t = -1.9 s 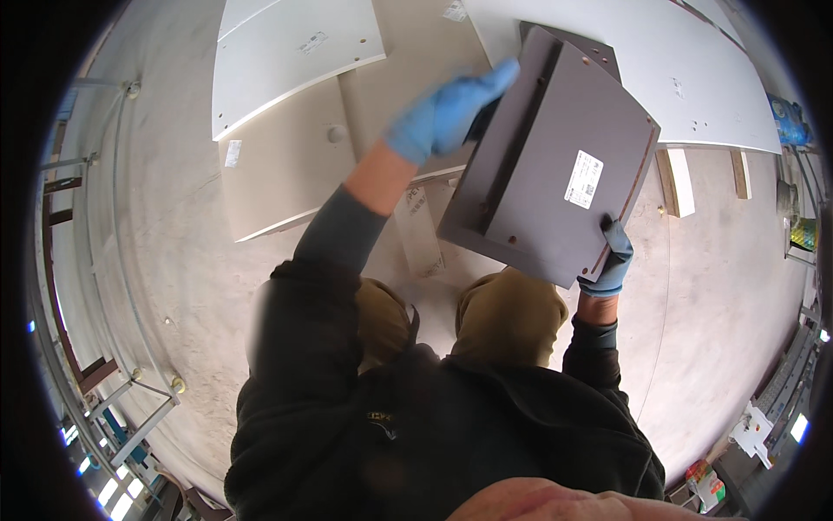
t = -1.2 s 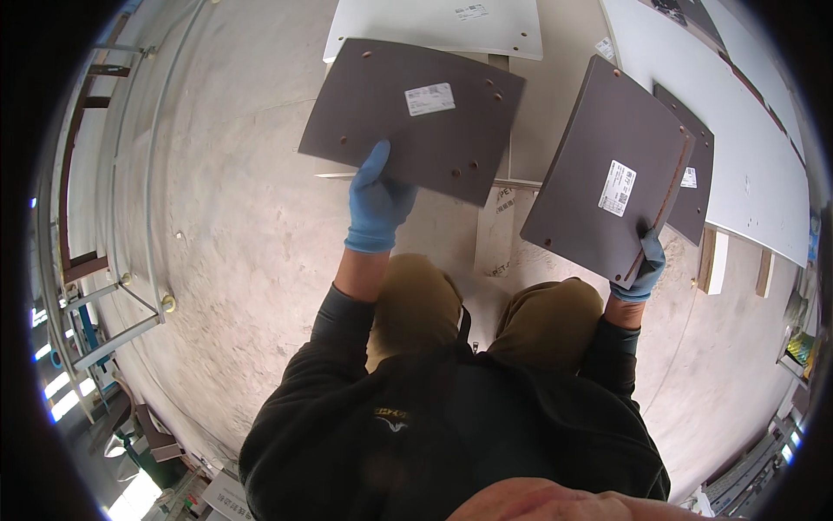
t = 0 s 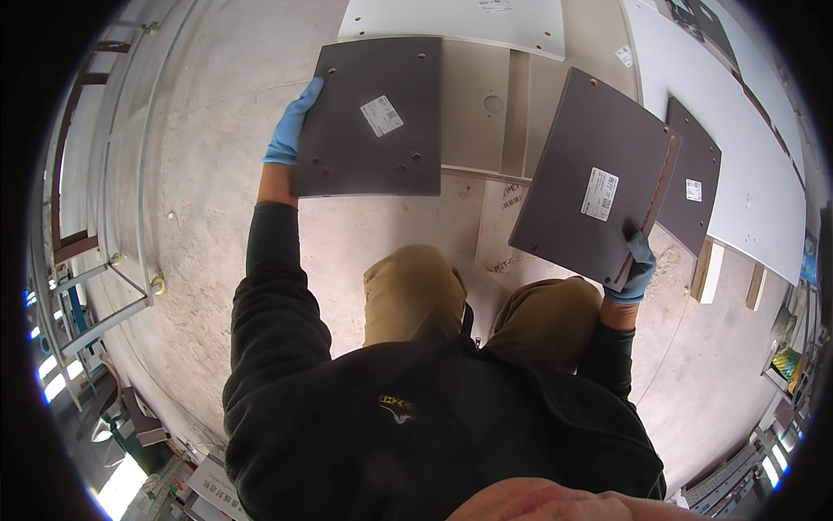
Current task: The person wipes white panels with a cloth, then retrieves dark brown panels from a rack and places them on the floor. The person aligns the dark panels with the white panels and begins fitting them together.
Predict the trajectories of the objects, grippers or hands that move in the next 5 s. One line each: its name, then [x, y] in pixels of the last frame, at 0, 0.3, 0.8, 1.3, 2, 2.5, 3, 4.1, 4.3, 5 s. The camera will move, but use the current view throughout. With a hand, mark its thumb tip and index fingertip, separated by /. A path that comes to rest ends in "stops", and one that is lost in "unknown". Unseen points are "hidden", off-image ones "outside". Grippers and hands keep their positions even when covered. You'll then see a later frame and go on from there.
dark brown panel with drilled holes: [375, 117] [393, 123] [401, 115] [413, 112] stops
dark brown panel with groove: [596, 180] [590, 176] [591, 173] [585, 175] [593, 172] [581, 138] [569, 131] stops
left hand: [318, 82]/[339, 80] [341, 135]/[358, 120] [373, 141]/[391, 129] [399, 156]/[419, 173] [335, 153]/[337, 158] [332, 156]/[336, 156] [331, 157]/[335, 157] [505, 198]/[514, 144] [512, 186]/[523, 138] [509, 178]/[519, 135]
right hand: [636, 241]/[621, 213] [632, 234]/[619, 205] [632, 228]/[619, 205] [629, 228]/[617, 207] [625, 212]/[614, 200] [621, 155]/[601, 141] [613, 141]/[599, 136] [562, 200]/[581, 150] [561, 197]/[581, 151] [557, 188]/[580, 145]

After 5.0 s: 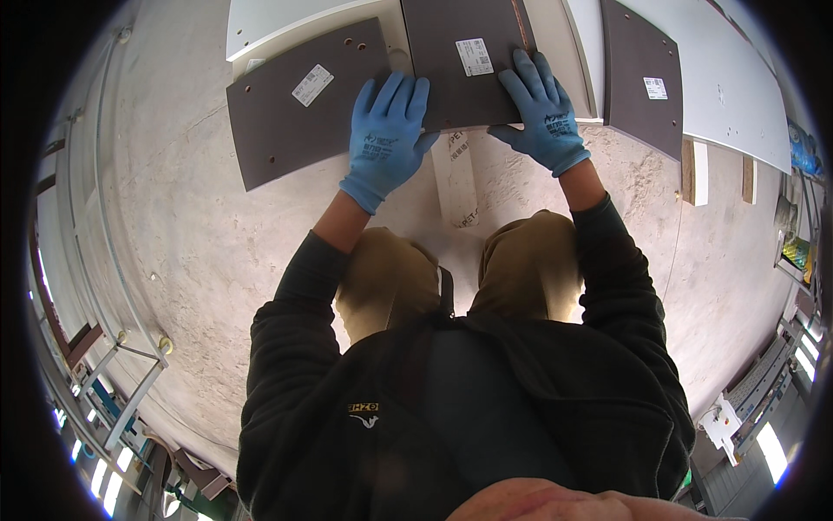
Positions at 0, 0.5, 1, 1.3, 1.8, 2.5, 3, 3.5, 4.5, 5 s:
dark brown panel with groove: [471, 59] [471, 56] [475, 55] [493, 39] [730, 99] [703, 105] stops
left hand: [433, 130]/[426, 82] [436, 129]/[430, 82] [270, 148]/[221, 153] [258, 162]/[215, 163] [288, 129]/[244, 121] [243, 155]/[247, 147] [248, 152]/[248, 146] [252, 149]/[252, 142] [253, 140]/[252, 131] [253, 142]/[251, 134]
right hand: [493, 123]/[501, 70] [500, 121]/[499, 73] [505, 120]/[503, 82] [547, 88]/[553, 53] [723, 147]/[715, 145] [707, 140]/[701, 128] [712, 143]/[713, 160] [391, 147]/[375, 97] [377, 139]/[361, 113] [379, 142]/[361, 115]

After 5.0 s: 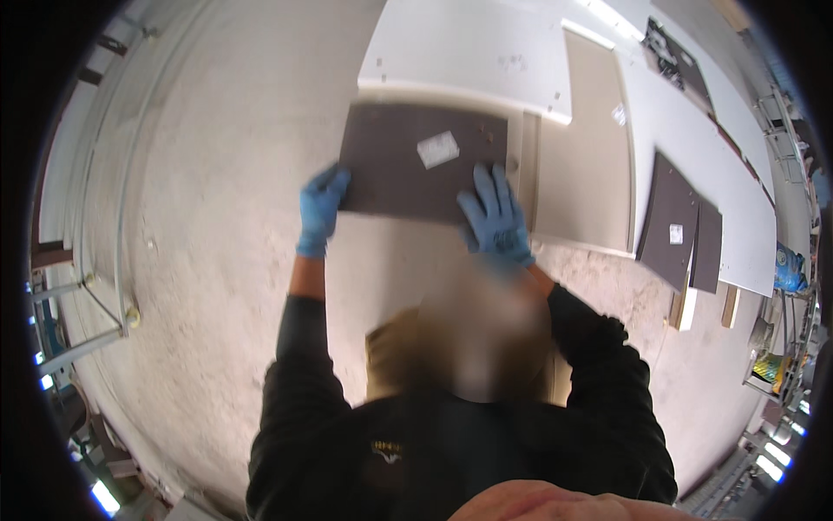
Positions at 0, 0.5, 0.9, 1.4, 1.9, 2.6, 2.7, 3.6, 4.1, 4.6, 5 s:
left hand: [345, 173]/[340, 164] [345, 174]/[344, 163] [352, 122]/[333, 111] [372, 100]/[356, 96] [347, 204]/[340, 188] [335, 101]/[324, 90] [338, 81]/[328, 73] outside stops
right hand: [466, 227]/[465, 199] [463, 227]/[464, 197] [462, 226]/[465, 197] [469, 224]/[469, 195] [479, 221]/[476, 198] [553, 145]/[567, 124] [566, 134]/[583, 117] [557, 144]/[583, 134] stops

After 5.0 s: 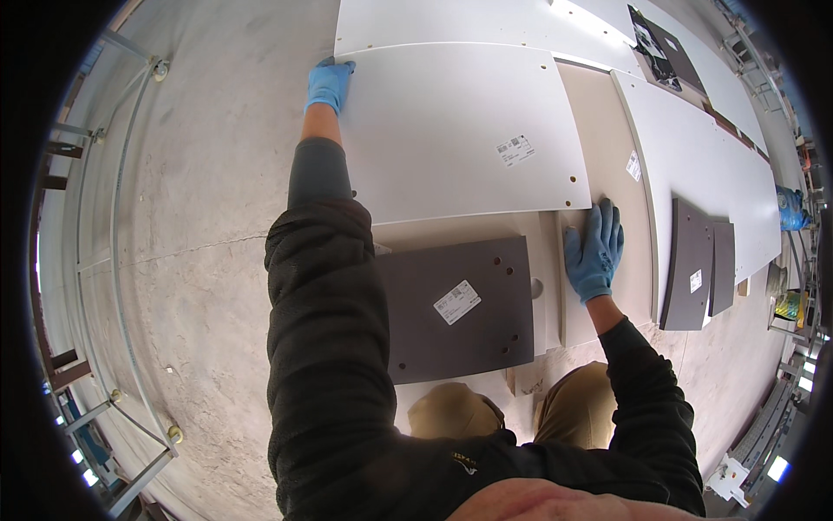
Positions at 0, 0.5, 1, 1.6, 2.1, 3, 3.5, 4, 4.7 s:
left hand: [353, 62]/[343, 61] [351, 61]/[343, 61] [352, 63]/[345, 63] [351, 66]/[344, 63] [347, 64]/[346, 65] [301, 76]/[292, 72] [343, 353]/[343, 333] [340, 339]/[334, 312] [362, 208]/[353, 183]
right hand: [570, 230]/[597, 206] [570, 230]/[598, 206] [569, 231]/[598, 207] [568, 231]/[595, 205] [566, 232]/[594, 204] [564, 223]/[593, 199] [570, 209]/[596, 191] [565, 237]/[589, 206] [572, 200]/[600, 176]

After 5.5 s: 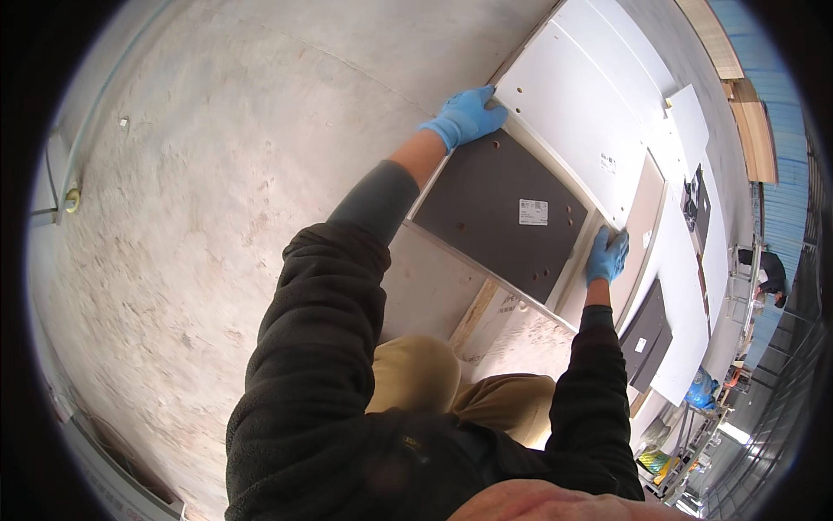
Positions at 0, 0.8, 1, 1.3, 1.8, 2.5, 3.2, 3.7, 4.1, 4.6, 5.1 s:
left hand: [504, 114]/[492, 96] [512, 116]/[494, 95] [500, 101]/[474, 70] [441, 305]/[436, 243] [422, 430]/[412, 396] [192, 399]/[180, 352] unknown
right hand: [604, 228]/[626, 230] [607, 231]/[628, 234] [604, 232]/[628, 236] [592, 231]/[622, 235] [588, 241]/[615, 245] [565, 437]/[568, 423] [542, 73]/[559, 127] outside/[548, 7] [541, 34]/[573, 54] [540, 39]/[569, 47] [542, 41]/[570, 48]

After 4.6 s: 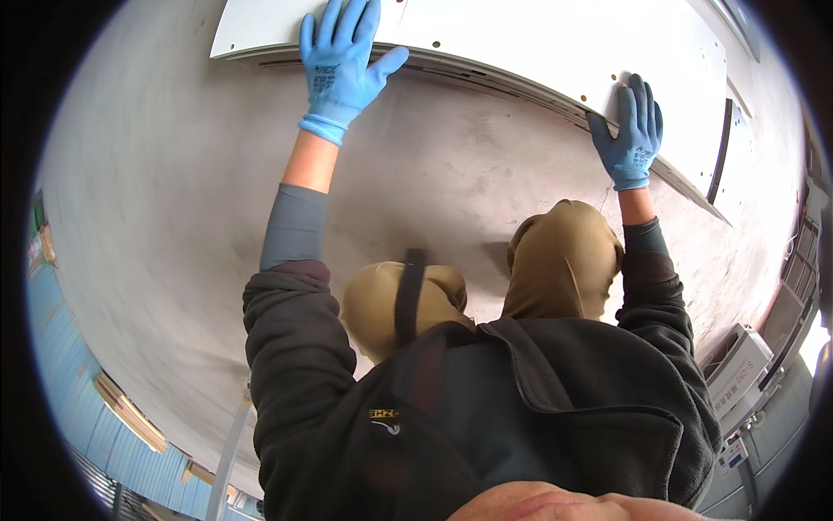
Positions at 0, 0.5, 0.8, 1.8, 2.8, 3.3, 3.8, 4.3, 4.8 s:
left hand: [407, 52]/[375, 2] [417, 44]/[384, 0] [412, 43]/outside [409, 45]/outside [404, 46]/outside [404, 46]/outside [388, 52]/[357, 15] [470, 169]/[473, 139] [540, 132]/[560, 105]
right hand: [591, 110]/[622, 85] [594, 107]/[624, 83] [591, 106]/[623, 83] [590, 106]/[621, 80] [597, 125]/[625, 87] [605, 126]/[626, 84] [646, 153]/[647, 141] [549, 191]/[552, 177] [598, 210]/[601, 198]

